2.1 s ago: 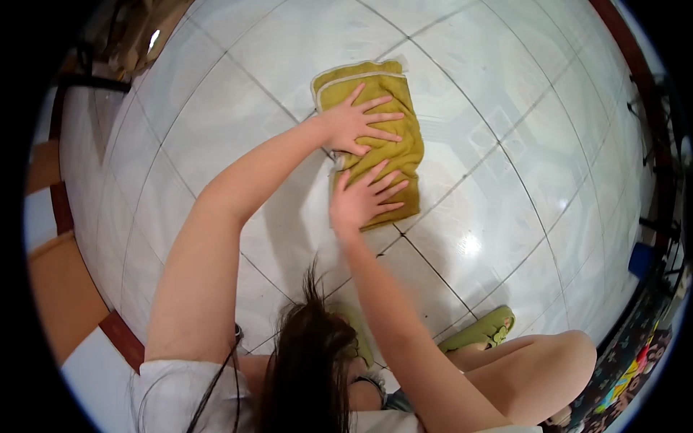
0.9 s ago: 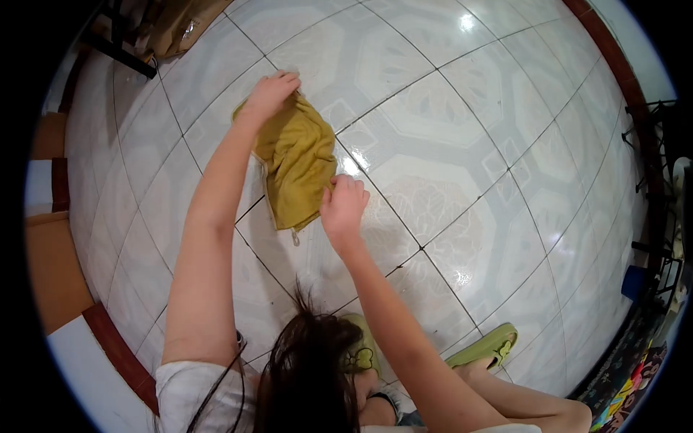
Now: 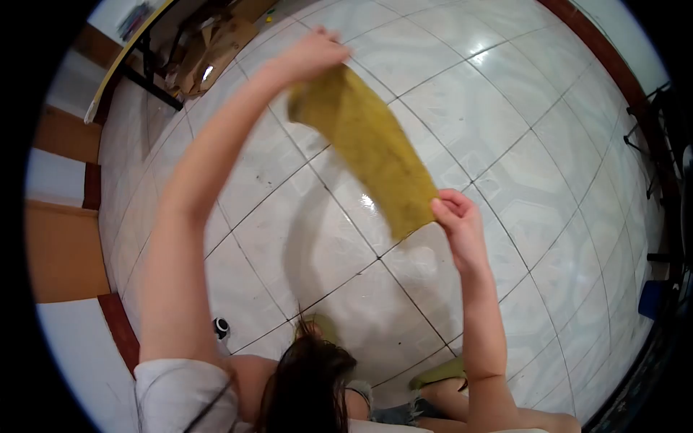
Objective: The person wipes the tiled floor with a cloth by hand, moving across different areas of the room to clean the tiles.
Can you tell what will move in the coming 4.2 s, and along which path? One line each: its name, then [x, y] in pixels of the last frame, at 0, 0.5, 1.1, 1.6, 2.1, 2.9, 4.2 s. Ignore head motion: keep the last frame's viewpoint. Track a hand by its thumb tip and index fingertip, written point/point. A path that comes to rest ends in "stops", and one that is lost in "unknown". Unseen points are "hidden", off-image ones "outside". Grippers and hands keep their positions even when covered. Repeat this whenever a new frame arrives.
mustard yellow cloth: [368, 146] [445, 166] [438, 168] [490, 148] [481, 143] [295, 155] [301, 127]
left hand: [325, 64]/[334, 61] [464, 152]/[459, 134] [420, 111]/[430, 106] [512, 133]/[516, 114] [491, 129]/[493, 108] [301, 146]/[306, 118] [302, 124]/[309, 97]
right hand: [431, 201]/[429, 196] [461, 193]/[473, 173] [488, 193]/[493, 186] [515, 167]/[530, 156] [472, 159]/[492, 144] [280, 189]/[300, 162] [290, 160]/[302, 137]

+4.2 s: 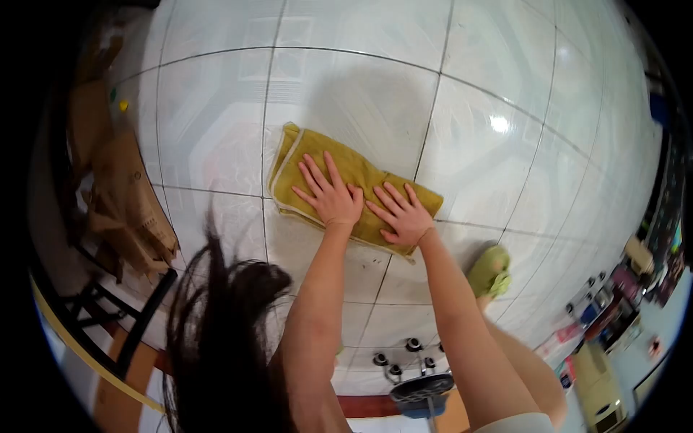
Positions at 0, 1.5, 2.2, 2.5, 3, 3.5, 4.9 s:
mustard yellow cloth: [355, 193] [323, 258] [232, 289] [215, 303] [203, 307] [201, 314] [208, 379]
left hand: [349, 186]/[323, 154] [328, 245]/[316, 219] [228, 280]/[210, 265] unknown
right hand: [381, 232]/[368, 202] [330, 279]/[335, 265] [243, 305]/[235, 294] [230, 315]/[217, 304] [217, 318]/[201, 312] [205, 304]/[201, 299] [229, 390]/[231, 390]

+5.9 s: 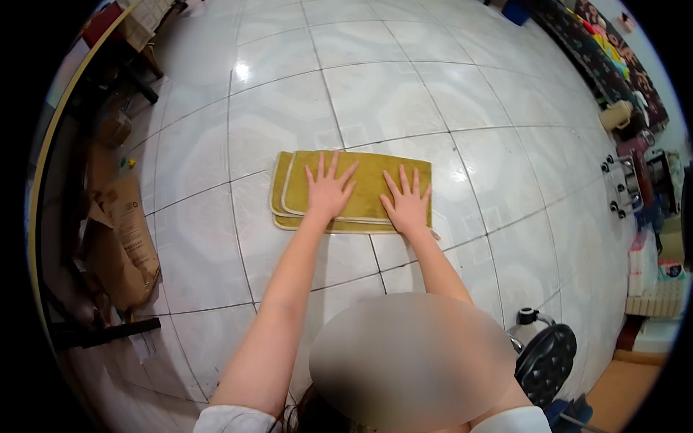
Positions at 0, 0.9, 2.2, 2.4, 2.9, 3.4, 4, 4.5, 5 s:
mustard yellow cloth: [353, 193] [215, 267] [317, 181] [311, 135] [319, 63] [305, 51] [237, 138] [214, 83] [216, 66]
left hand: [353, 183]/[356, 162] [213, 272]/[202, 244] [314, 188]/[303, 162] [310, 138]/[303, 117] [319, 66]/[335, 57] [309, 48]/[313, 37] [232, 150]/[228, 127] [211, 84]/[208, 70] [216, 60]/[212, 51]
right hand: [381, 197]/[386, 173] [226, 295]/[211, 262] [336, 194]/[331, 157] [328, 146]/[328, 114] [315, 87]/[336, 68] [303, 62]/[321, 49] [248, 159]/[247, 133] [225, 89]/[225, 73] unknown

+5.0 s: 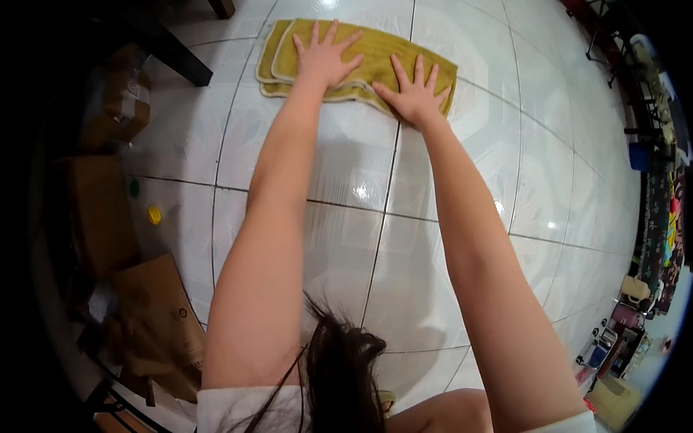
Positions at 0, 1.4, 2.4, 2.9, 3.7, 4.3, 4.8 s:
mustard yellow cloth: [357, 68] [333, 342] [493, 174] [471, 306] [493, 343] [555, 245] [556, 305]
left hand: [361, 57]/[359, 29] [325, 355]/[309, 327] [486, 173]/[495, 144] [456, 317]/[467, 291] [481, 351]/[484, 335] [549, 242]/[557, 222] [551, 311]/[563, 296]

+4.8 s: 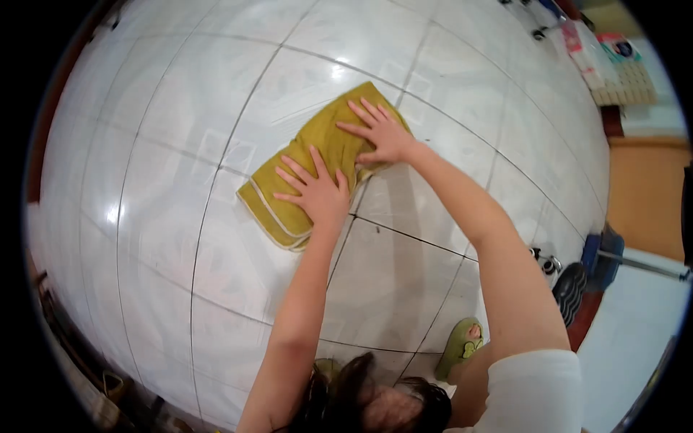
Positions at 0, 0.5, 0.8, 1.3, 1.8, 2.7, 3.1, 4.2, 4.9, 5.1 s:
mustard yellow cloth: [325, 162] [357, 161] [372, 198] [412, 299] [438, 342] [442, 391] [432, 405] [416, 418] outside outside
left hand: [335, 173]/[310, 148] [362, 164]/[354, 132] [372, 212]/[369, 180] [413, 318]/[411, 296] [418, 358]/[425, 335] [427, 406]/[437, 392] [428, 408]/[438, 404] [407, 409]/[416, 408] outside outside
right hand: [354, 160]/[338, 124] [373, 167]/[382, 130] [388, 211]/[392, 172] [425, 314]/[427, 287] [437, 359]/[449, 341] [437, 405]/[452, 392] [422, 416]/[437, 407] [426, 420]/[432, 421] outside outside

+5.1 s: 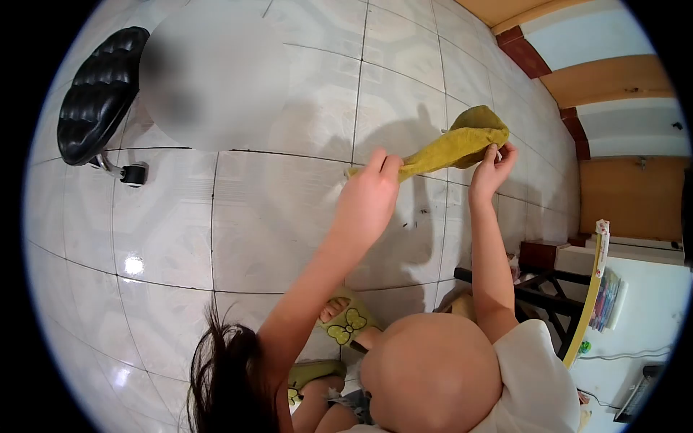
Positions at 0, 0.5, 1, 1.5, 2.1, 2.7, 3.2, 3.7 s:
mustard yellow cloth: [444, 149] [282, 181] [83, 320] [84, 291] [85, 281] [86, 275] [55, 284] [42, 279]
left hand: [390, 178]/[395, 167] [207, 268]/[215, 257] [83, 364]/[84, 357] [91, 303]/[80, 298] [99, 292]/[84, 291] [102, 284]/[89, 284] [63, 291]/[54, 286] [47, 285]/[44, 281]
right hand: [493, 144]/[499, 140] [350, 127]/[356, 113] [57, 264]/[51, 255] [104, 278]/[90, 274] [92, 281]/[73, 268] [92, 270]/[75, 271] unknown

